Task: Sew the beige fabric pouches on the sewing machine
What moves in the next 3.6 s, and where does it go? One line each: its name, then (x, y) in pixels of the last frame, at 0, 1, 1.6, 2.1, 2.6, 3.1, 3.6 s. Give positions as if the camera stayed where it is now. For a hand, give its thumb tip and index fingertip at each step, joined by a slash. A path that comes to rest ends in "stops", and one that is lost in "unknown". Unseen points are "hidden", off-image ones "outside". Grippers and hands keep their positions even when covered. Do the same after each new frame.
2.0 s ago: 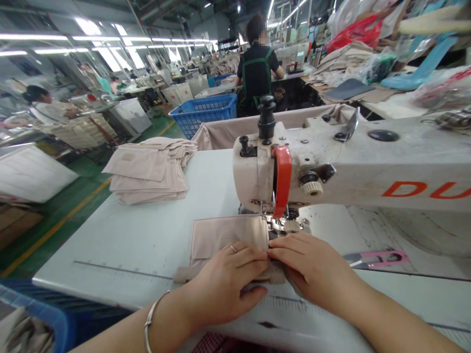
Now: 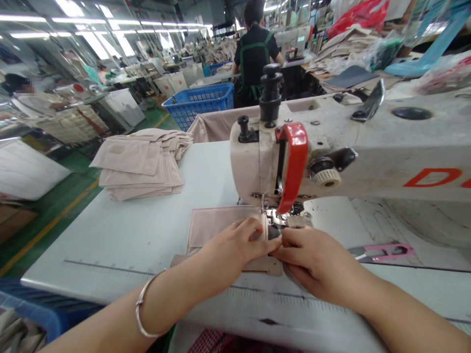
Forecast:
beige fabric pouch: (227, 240) (228, 242) (228, 219) (234, 201) (230, 209) (229, 203) (231, 200)
left hand: (248, 255)/(279, 247) (268, 282)/(274, 260) (264, 246)/(269, 240) (254, 231)/(261, 226) (260, 233)/(266, 234) (259, 222)/(265, 225) (259, 220)/(265, 222)
right hand: (288, 261)/(270, 260) (286, 253)/(267, 246) (285, 246)/(267, 230) (290, 227)/(288, 224) (276, 238)/(271, 240) (279, 229)/(272, 232) (279, 227)/(270, 228)

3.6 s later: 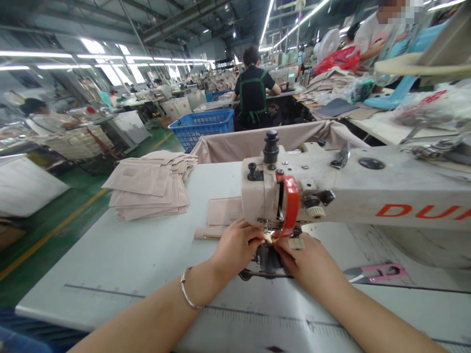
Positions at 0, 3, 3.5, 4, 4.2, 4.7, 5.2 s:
beige fabric pouch: (137, 177) (131, 176) (138, 179) (153, 249) (199, 302) outside hidden
left hand: (261, 240)/(267, 242) (182, 200)/(178, 181) (161, 187)/(157, 181) (186, 241)/(196, 233) (222, 273)/(223, 245) (236, 283)/(240, 275) (239, 329)/(240, 312)

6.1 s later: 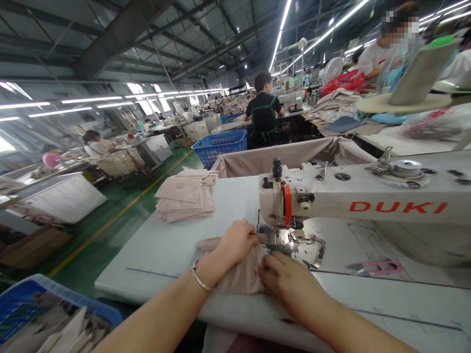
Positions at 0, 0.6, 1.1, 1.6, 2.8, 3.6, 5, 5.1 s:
beige fabric pouch: (232, 263) (248, 250) (249, 249) (249, 248) (250, 242) (250, 243) (250, 233) (250, 235)
left hand: (258, 240)/(257, 241) (271, 246)/(281, 240) (273, 246)/(282, 244) (272, 245)/(282, 241) (276, 265)/(287, 257) (277, 268)/(289, 261) (263, 258)/(282, 248) (272, 261)/(281, 248)
right hand: (270, 275)/(261, 276) (294, 270)/(277, 257) (291, 268)/(279, 261) (290, 266)/(278, 258) (324, 256)/(302, 250) (293, 281)/(289, 281) (387, 282)/(354, 265) (381, 285)/(353, 268)

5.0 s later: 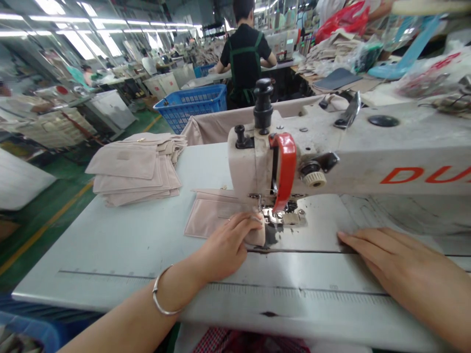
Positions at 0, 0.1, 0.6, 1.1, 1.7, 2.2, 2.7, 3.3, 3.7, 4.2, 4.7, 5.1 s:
beige fabric pouch: (224, 216) (224, 217) (222, 216) (222, 214) (222, 215) (222, 214) (222, 215) (223, 216) (224, 218) (227, 219) (225, 213) (224, 201)
pink thread snips: hidden hidden (357, 238) hidden hidden hidden hidden hidden hidden (333, 252) stops
left hand: (241, 243)/(264, 230) (251, 245)/(263, 230) (257, 227)/(261, 227) (254, 227)/(262, 227) (254, 229)/(263, 227) (256, 234)/(265, 229) (256, 233)/(264, 229) (256, 233)/(264, 228) (256, 241)/(258, 240) (261, 250)/(268, 246) (259, 242)/(266, 241) (258, 224)/(264, 225)
right hand: (377, 258)/(343, 242) (369, 260)/(340, 243) (346, 241)/(340, 233) (281, 229)/(268, 224) (284, 233)/(262, 224) (291, 235)/(271, 232) (285, 237)/(265, 228) (283, 234)/(262, 230) (292, 256)/(284, 248) (280, 259)/(268, 252) (281, 257)/(264, 247) (276, 249)/(263, 233)

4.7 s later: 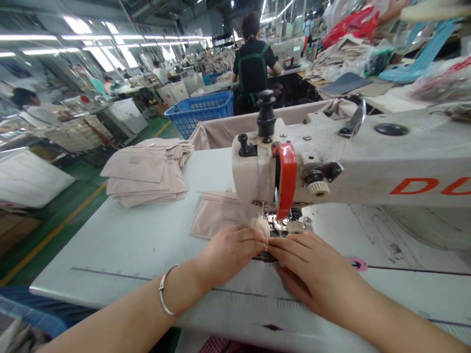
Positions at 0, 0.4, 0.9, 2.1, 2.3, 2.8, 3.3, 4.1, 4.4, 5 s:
beige fabric pouch: (229, 218) (228, 206) (229, 200) (235, 280) (238, 273) (231, 274) (248, 280) (243, 266) (241, 272) (241, 273)
left hand: (263, 250)/(270, 249) (262, 230)/(269, 231) (260, 219)/(263, 220) (243, 244)/(248, 222) (226, 249)/(214, 219) (191, 288)/(210, 309) outside outside/(283, 293) (265, 340)/(280, 334) (248, 329)/(265, 333)
right hand: (285, 266)/(268, 254) (280, 257)/(267, 240) (280, 257)/(267, 242) (286, 264)/(271, 256) (286, 264)/(265, 248) (283, 320)/(266, 317) (277, 334)/(263, 334) outside/(277, 341) outside/(277, 347) outside/(275, 345)

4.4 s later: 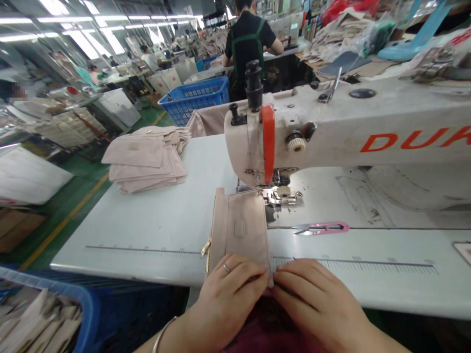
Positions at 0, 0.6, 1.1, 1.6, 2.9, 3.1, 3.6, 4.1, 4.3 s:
beige fabric pouch: (238, 238) (238, 237) (238, 237) (236, 237) (236, 183) (236, 178) (236, 173) (217, 207) (224, 219)
left hand: (260, 288)/(272, 282) (245, 276)/(258, 277) (256, 287)/(267, 287) (258, 286)/(265, 292) (254, 211)/(264, 211) (254, 202)/(262, 203) (252, 195)/(261, 197) (253, 207)/(259, 209) (245, 219)/(264, 215)
right hand: (284, 299)/(269, 289) (280, 296)/(267, 289) (284, 296)/(271, 295) (280, 292)/(266, 285) (272, 222)/(262, 211) (271, 217)/(261, 204) (270, 214)/(264, 207) (275, 219)/(265, 215) (276, 226)/(261, 222)

